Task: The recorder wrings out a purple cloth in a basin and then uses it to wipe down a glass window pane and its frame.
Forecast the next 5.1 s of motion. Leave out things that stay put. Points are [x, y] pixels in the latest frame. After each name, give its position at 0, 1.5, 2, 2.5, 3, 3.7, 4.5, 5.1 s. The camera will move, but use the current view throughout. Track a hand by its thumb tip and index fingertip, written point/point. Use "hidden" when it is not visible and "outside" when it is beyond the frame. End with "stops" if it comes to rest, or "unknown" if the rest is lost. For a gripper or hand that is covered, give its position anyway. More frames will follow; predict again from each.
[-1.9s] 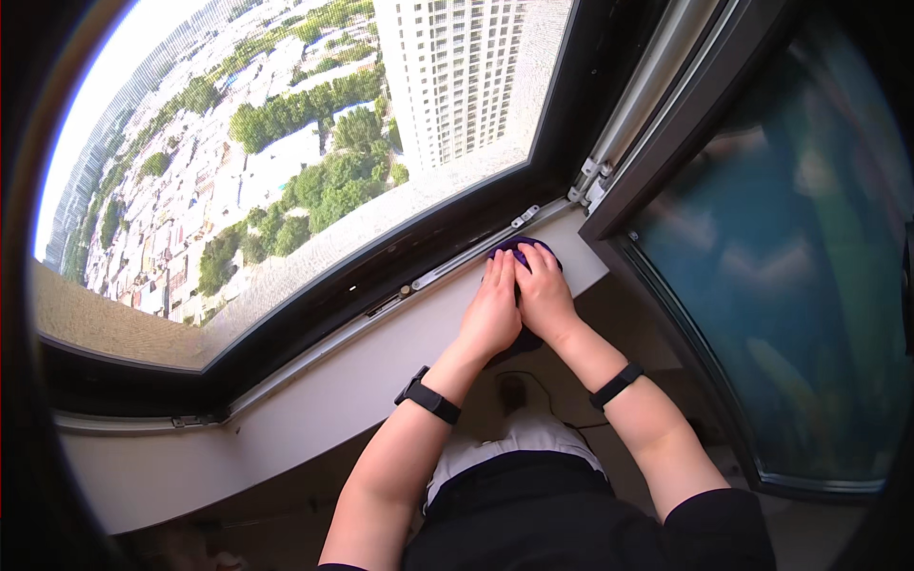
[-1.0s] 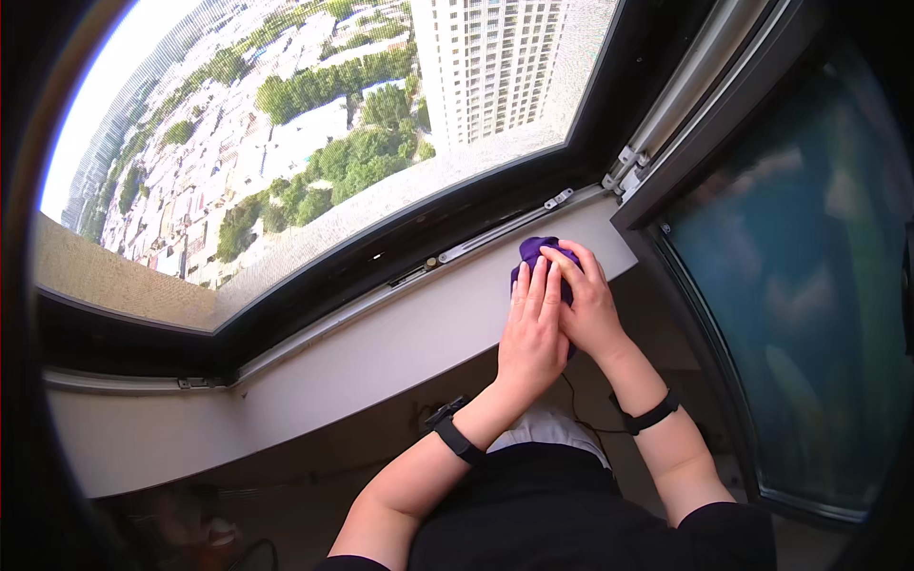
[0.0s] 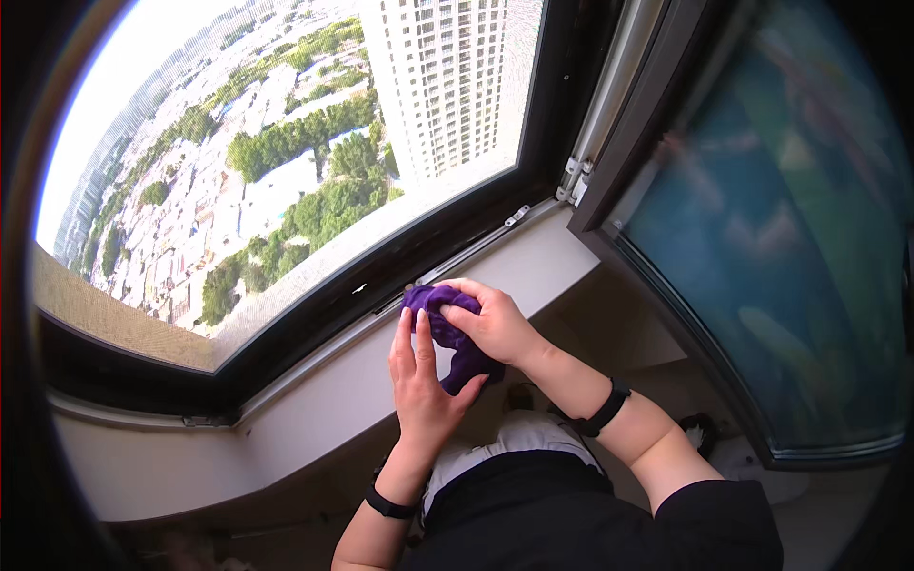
purple cloth: [453, 328] [468, 276] [493, 263] [403, 293] [309, 359] [264, 400] [339, 358] [381, 349]
left hand: [476, 369]/[414, 306] [453, 323]/[418, 279] [482, 321]/[453, 270] [411, 349]/[354, 321] [328, 410]/[272, 394] [317, 414]/[279, 396] [411, 367]/[373, 334] [447, 339]/[413, 306]
right hand: [446, 288]/[439, 271] [460, 244]/[453, 242] [487, 231]/[477, 219] [376, 307]/[365, 294] [279, 384]/[269, 376] [267, 398]/[258, 390] [350, 336]/[332, 325] [399, 304]/[381, 290]

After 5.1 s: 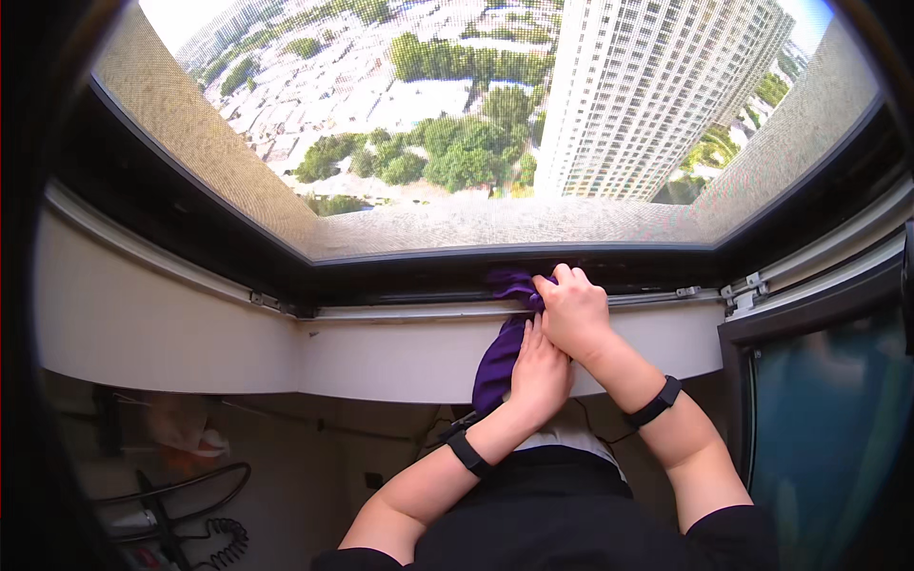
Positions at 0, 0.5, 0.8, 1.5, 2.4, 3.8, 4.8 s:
purple cloth: [510, 331] [590, 330] [637, 328] [685, 306] [662, 325] [666, 331] [585, 305]
left hand: [573, 357]/[564, 311] [634, 354]/[643, 315] [641, 366]/[662, 318] [662, 338]/[674, 297] [646, 341]/[664, 310] [645, 358]/[666, 333] [567, 369]/[581, 349]
right hand: [554, 303]/[544, 278] [640, 298]/[641, 280] [678, 309]/[682, 292] [690, 276]/[724, 266] [670, 279]/[684, 267] [682, 276]/[688, 266] [584, 290]/[579, 265]

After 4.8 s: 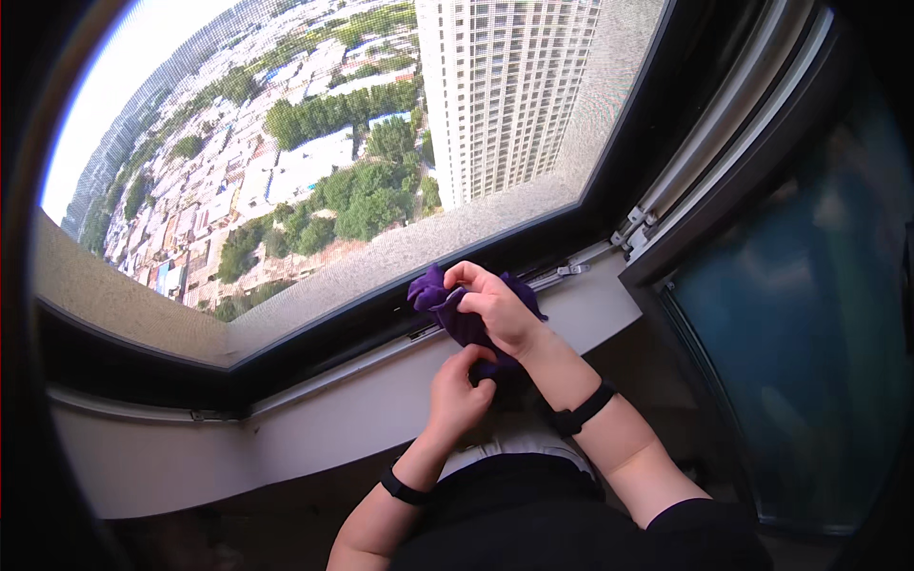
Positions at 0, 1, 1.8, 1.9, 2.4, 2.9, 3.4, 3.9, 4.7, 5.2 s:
purple cloth: [468, 315] [552, 318] [566, 297] [566, 296] [543, 323] [455, 364] [385, 390] [337, 408] [301, 409] [349, 408]
left hand: [480, 380]/[487, 356] [509, 338]/[515, 313] [560, 322]/[567, 294] [564, 323]/[571, 295] [522, 341]/[527, 317] [425, 363]/[424, 345] [348, 378]/[344, 364] [287, 408]/[278, 396] [274, 422]/[260, 408] [325, 403]/[309, 382]
right hand: [459, 303]/[445, 283] [596, 280]/[589, 288] [587, 245]/[598, 228] [591, 242]/[600, 222] [548, 266]/[542, 257] [457, 312]/[454, 302] [364, 357]/[356, 350] [297, 391]/[287, 381] [267, 397]/[262, 389] [328, 373]/[320, 365]

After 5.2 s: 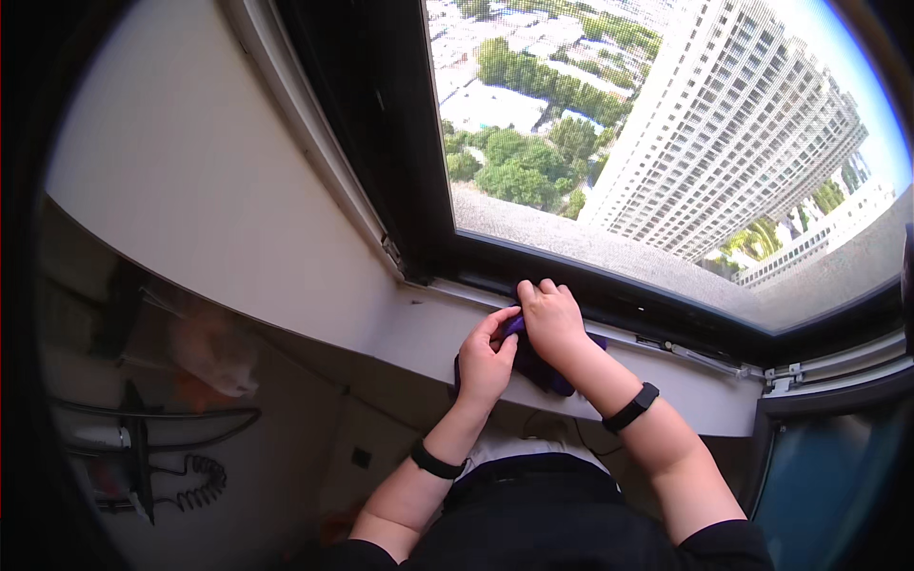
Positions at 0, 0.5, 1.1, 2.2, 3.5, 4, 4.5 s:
purple cloth: [528, 351] [590, 361] [582, 372] [483, 299] [617, 350] [654, 370] [711, 368]
left hand: [513, 332]/[514, 304] [564, 354]/[569, 331] [589, 368]/[598, 347] [456, 269]/[442, 241] [614, 326]/[622, 299] [662, 341]/[677, 319] [717, 360]/[737, 343]
right hand: [528, 308]/[528, 296] [623, 322]/[624, 304] [583, 376]/[591, 342] [492, 281]/[487, 259] [630, 338]/[635, 319] [670, 355]/[679, 336] [717, 376]/[728, 361]

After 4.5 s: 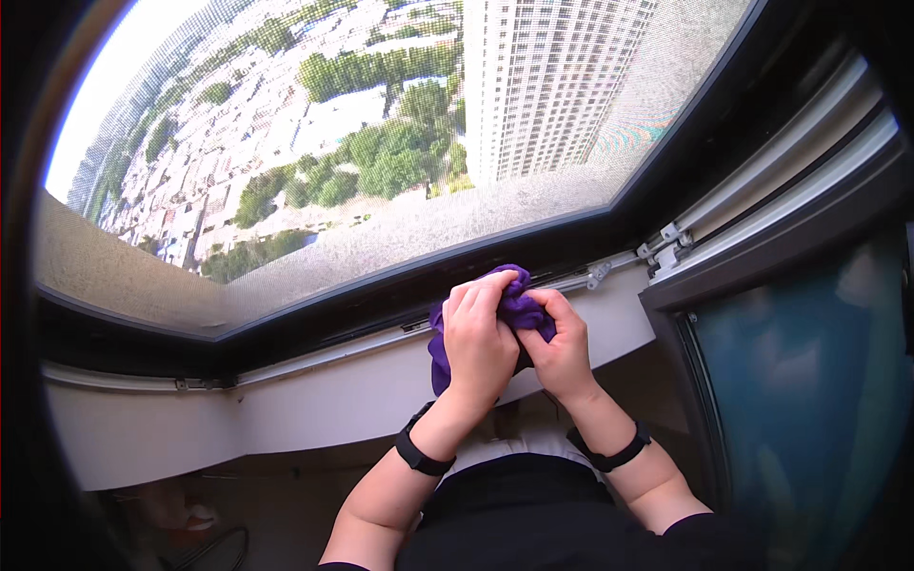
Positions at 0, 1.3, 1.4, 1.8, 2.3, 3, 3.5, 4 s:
purple cloth: [503, 317] [604, 274] [609, 272] [559, 309] [487, 322] [488, 338] [660, 202] [624, 178]
left hand: [504, 304]/[518, 269] [610, 254]/[611, 233] [610, 256]/[607, 237] [557, 268]/[554, 240] [454, 307]/[456, 276] [485, 300]/[492, 272] [604, 291]/[603, 220] [589, 299]/[604, 248]
right hand: [525, 317]/[530, 292] [606, 248]/[618, 236] [608, 249]/[618, 237] [563, 266]/[580, 238] [472, 294]/[483, 260] [489, 313]/[500, 272] [672, 172]/[719, 153] [619, 199]/[652, 169]

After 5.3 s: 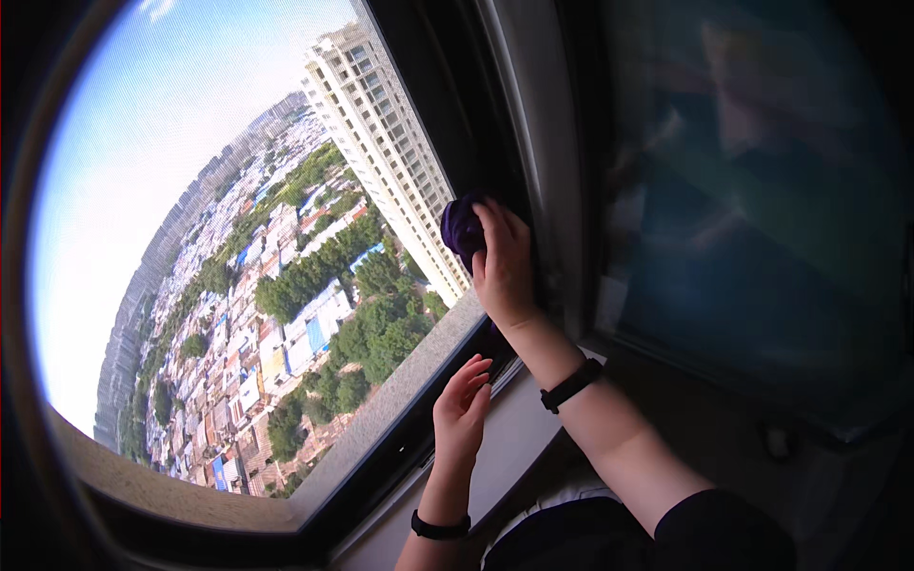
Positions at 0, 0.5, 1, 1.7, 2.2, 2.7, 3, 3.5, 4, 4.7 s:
purple cloth: [464, 228] [477, 243] [484, 278] [487, 328] [492, 313] [508, 322] [494, 278] [495, 281] [504, 316] [517, 334]
left hand: [488, 383]/[485, 357] [481, 359]/[478, 334] [476, 345]/[464, 315] [462, 336]/[459, 319] [460, 330]/[459, 311] [491, 318]/[488, 291] [509, 306]/[495, 271] [504, 310]/[490, 274] [491, 316]/[481, 281] [494, 317]/[493, 286]
right hand: [481, 246]/[480, 202] [493, 264]/[493, 222] [490, 285]/[493, 254] [519, 275]/[521, 281] [478, 359]/[486, 337] [508, 272]/[498, 273] [466, 207]/[468, 191] [460, 157]/[458, 129] [481, 207]/[479, 173] [491, 247]/[499, 222]

